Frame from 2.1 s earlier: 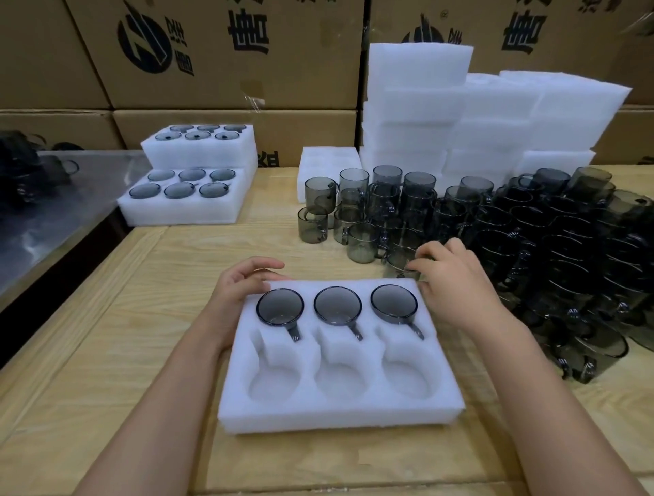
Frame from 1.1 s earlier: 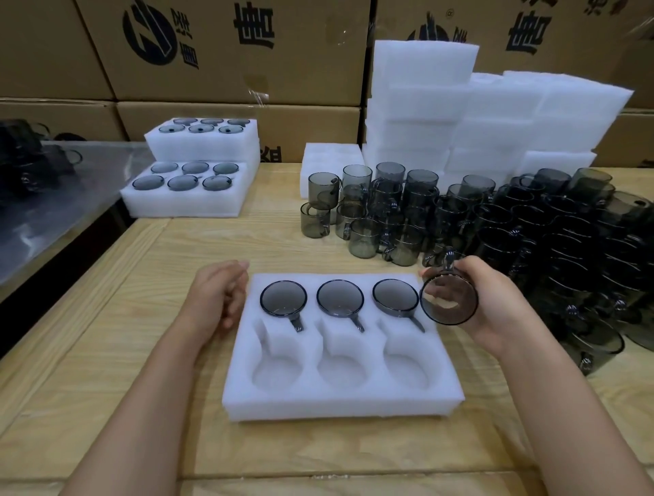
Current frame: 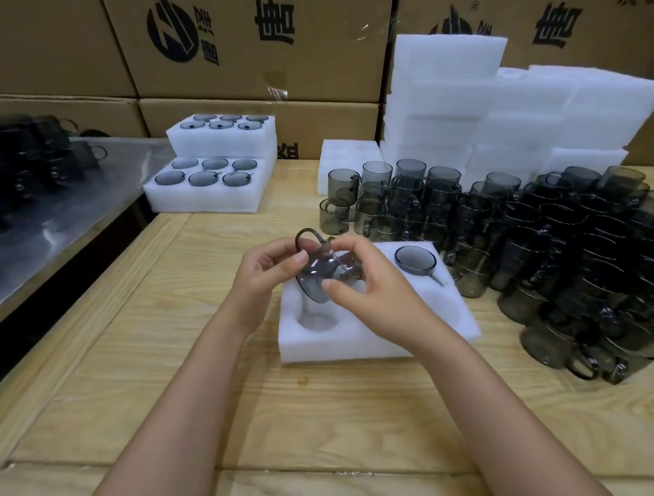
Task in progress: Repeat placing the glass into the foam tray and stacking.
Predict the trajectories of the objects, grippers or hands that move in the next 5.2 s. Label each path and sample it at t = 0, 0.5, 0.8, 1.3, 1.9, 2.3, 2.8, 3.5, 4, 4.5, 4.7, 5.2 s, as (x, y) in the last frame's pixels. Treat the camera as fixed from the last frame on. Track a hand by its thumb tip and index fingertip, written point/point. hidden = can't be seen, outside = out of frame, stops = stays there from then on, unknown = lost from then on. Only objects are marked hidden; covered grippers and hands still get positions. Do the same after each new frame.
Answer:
white foam tray: (373, 302) (373, 302) (373, 302) (373, 302) (367, 301) (360, 298) stops
smoky glass mug: (323, 272) (318, 304) (317, 304) (310, 302) (302, 301) stops
smoky glass mug: hidden hidden hidden hidden hidden (506, 248) (493, 246) (367, 295) (367, 306) stops
left hand: (306, 259)/(320, 251) (296, 252)/(312, 247) (307, 232)/(323, 228) (347, 268)/(363, 255) (291, 277)/(285, 231) (284, 269)/(287, 237) (279, 264)/(286, 238) (281, 262)/(289, 240) (324, 212)/(339, 195) (391, 262)/(408, 264) (392, 267)/(400, 262) (302, 284)/(295, 234)
right hand: (320, 280)/(319, 253) (297, 317)/(293, 265) (301, 270)/(299, 251) (301, 300)/(287, 257) (410, 256)/(424, 259) (493, 246)/(512, 226) (474, 224)/(484, 236) (367, 298)/(383, 300) (367, 242)/(355, 227) (329, 295)/(324, 237) (329, 287)/(323, 242) (472, 241)/(460, 229)

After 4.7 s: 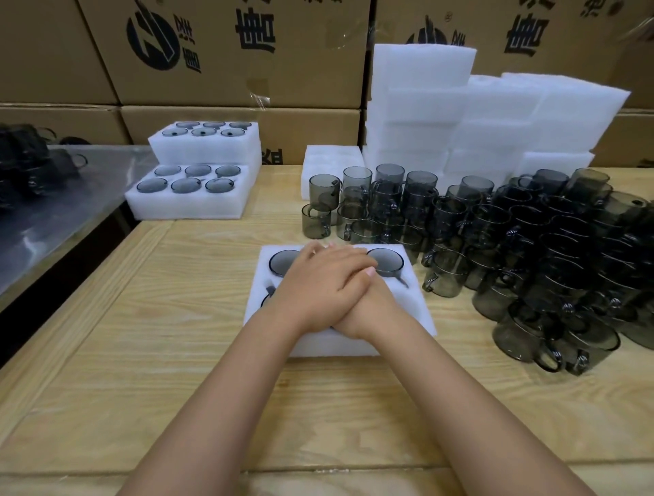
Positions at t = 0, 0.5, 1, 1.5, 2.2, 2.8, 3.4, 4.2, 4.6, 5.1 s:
white foam tray: (338, 300) (339, 300) (335, 298) (329, 297) (329, 297) (330, 298) (330, 298) (324, 273) (305, 256) (191, 185)
smoky glass mug: (269, 299) (269, 299) (269, 299) (269, 299) (269, 299) (269, 299) (269, 299) (266, 287) (247, 232) (131, 185)
smoky glass mug: (336, 307) (336, 307) (336, 307) (336, 307) (336, 307) (336, 307) (336, 307) (322, 293) (302, 251) (180, 186)
smoky glass mug: (446, 272) (436, 271) (437, 276) (434, 259) (384, 295) (388, 298) (384, 301) (380, 305) (366, 281) (236, 196)
left hand: (368, 269)/(377, 264) (283, 288)/(276, 239) (264, 284)/(257, 232) (248, 272)/(258, 237) (256, 275)/(263, 246) (350, 229)/(368, 211) (408, 268)/(428, 261) (236, 243)/(272, 264) (186, 252)/(242, 239) (171, 192)/(168, 194)
right hand: (309, 290)/(303, 247) (444, 243)/(434, 231) (438, 274)/(443, 272) (433, 236)/(445, 259) (368, 266)/(390, 275) (383, 252)/(367, 266) (360, 297)/(366, 244) (387, 265)/(380, 241) (378, 261)/(382, 228) (328, 309)/(335, 267)

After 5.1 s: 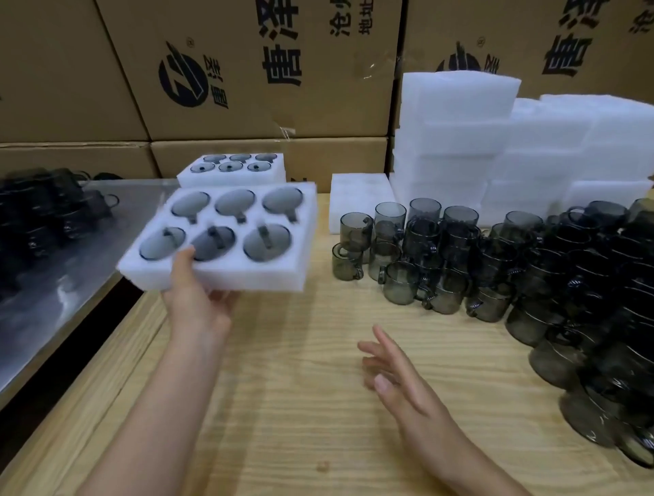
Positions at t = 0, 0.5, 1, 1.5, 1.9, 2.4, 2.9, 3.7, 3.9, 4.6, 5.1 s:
white foam tray: (222, 236) (207, 197) (211, 200) stops
white foam tray: (363, 199) (363, 199) (363, 199) (363, 199) (360, 198) (313, 124) (310, 363) (351, 360) (383, 365) (402, 369) (400, 371)
smoky glass mug: (162, 243) (165, 193) (173, 191) (174, 198) stops
smoky glass mug: (213, 243) (204, 192) (211, 194) stops
smoky glass mug: (267, 242) (242, 193) (247, 198) stops
smoky glass mug: hidden hidden hidden hidden hidden hidden hidden outside outside outside (631, 363)
left hand: (202, 245)/(198, 243) (192, 184)/(175, 209) (190, 188)/(165, 231) (254, 179)/(229, 156) (328, 219)/(339, 200) (328, 163)/(310, 161) (440, 397)/(399, 401) (284, 311)/(290, 290) (314, 319)/(320, 298) (328, 322)/(334, 300) (328, 321)/(334, 301)
right hand: (372, 380)/(375, 326) (354, 394)/(342, 346) (348, 392)/(338, 358) (347, 389)/(333, 354) (349, 377)/(332, 365) (348, 390)/(336, 371) (457, 316)/(434, 296) (436, 341)/(422, 324) (463, 334)/(456, 331) (606, 325)/outside (597, 340)/(622, 347)

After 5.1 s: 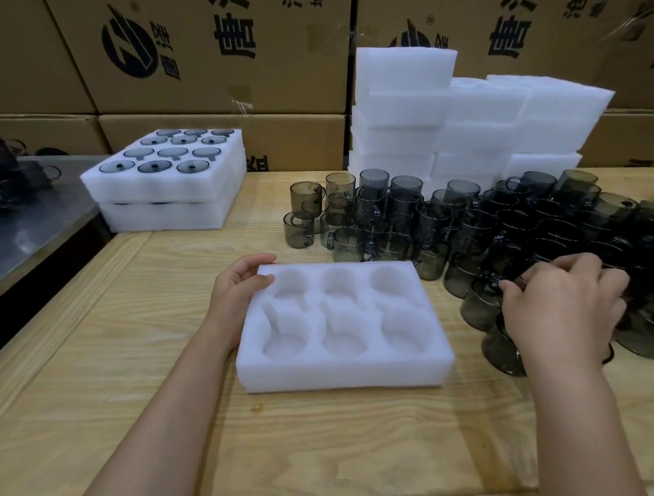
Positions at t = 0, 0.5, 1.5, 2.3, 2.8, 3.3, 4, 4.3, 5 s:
smoky glass mug: (531, 297) (363, 265) (290, 278) (295, 285) (298, 291) stops
smoky glass mug: hidden hidden hidden hidden hidden (582, 289) (582, 290) (592, 284) (359, 250)
left hand: (272, 280)/(277, 260) (272, 266)/(281, 253) (278, 258)/(293, 264) (281, 277)/(289, 255) (283, 281)/(289, 255) (277, 271)/(288, 255) (275, 265)/(287, 254) (275, 268)/(287, 254) (352, 275)/(350, 212)
right hand: (510, 282)/(531, 288) (349, 248)/(361, 262) (281, 280)/(275, 243) (260, 267)/(272, 239) (366, 247)/(371, 227) (552, 272)/(601, 262) (572, 293)/(582, 273) (588, 286)/(586, 268) (370, 260)/(360, 252)

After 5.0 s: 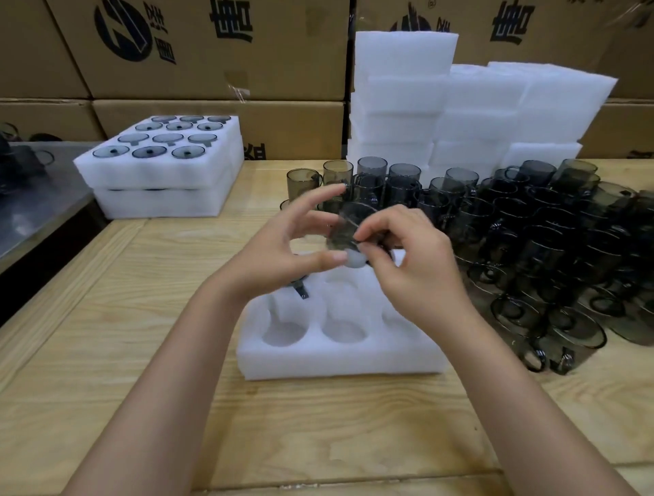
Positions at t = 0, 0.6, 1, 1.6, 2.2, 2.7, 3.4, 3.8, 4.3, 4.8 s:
smoky glass mug: (355, 234) (339, 254) (343, 265) (338, 265) (334, 266) (349, 276) stops
smoky glass mug: (513, 327) (513, 327) (513, 327) (513, 327) (513, 327) (513, 327) (487, 304) (436, 252) (412, 258) (409, 262)
left hand: (347, 259)/(346, 196) (343, 279)/(335, 253) (352, 266)/(348, 264) (357, 243)/(352, 226) (277, 258)/(281, 237) (278, 266)/(288, 249) (275, 262)/(284, 246) (383, 245)/(389, 217) (402, 266)/(400, 235) (402, 274)/(395, 239)
right hand: (365, 244)/(355, 236) (359, 248)/(349, 247) (350, 256)/(346, 259) (326, 272)/(322, 231) (319, 253)/(328, 244) (476, 268)/(508, 271) (465, 302)/(478, 299) (419, 220)/(438, 241) (404, 246)/(405, 227) (408, 247)/(408, 231)

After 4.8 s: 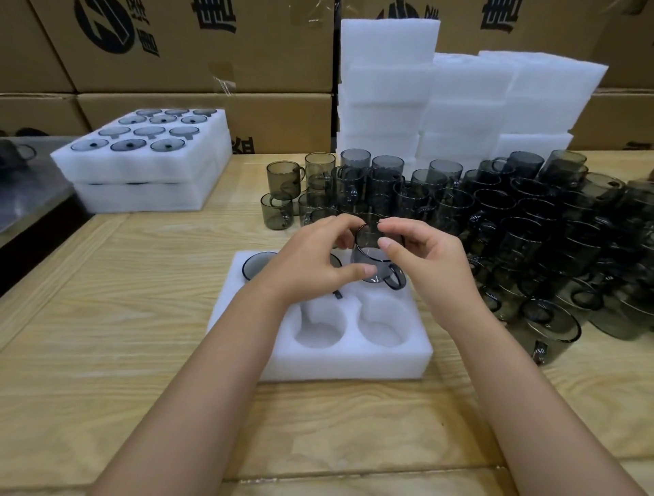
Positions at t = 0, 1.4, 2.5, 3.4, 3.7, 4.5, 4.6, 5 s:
smoky glass mug: (376, 255) hidden (367, 269) stops
smoky glass mug: (452, 285) (452, 285) (442, 263) (233, 311) (242, 314) (242, 317) stops
left hand: (374, 267)/(370, 232) (331, 219)/(332, 206) (254, 262)/(265, 242) (233, 278)/(251, 275) (234, 285)/(236, 291) (235, 286)/(228, 287) (236, 288)/(231, 288) (221, 232)/(231, 208)
right hand: (380, 240)/(379, 223) (332, 255)/(334, 239) (437, 232)/(451, 242) (251, 327)/(254, 309) (234, 334)/(245, 264) (241, 335)/(227, 272) (243, 337)/(230, 272) (210, 262)/(212, 242)

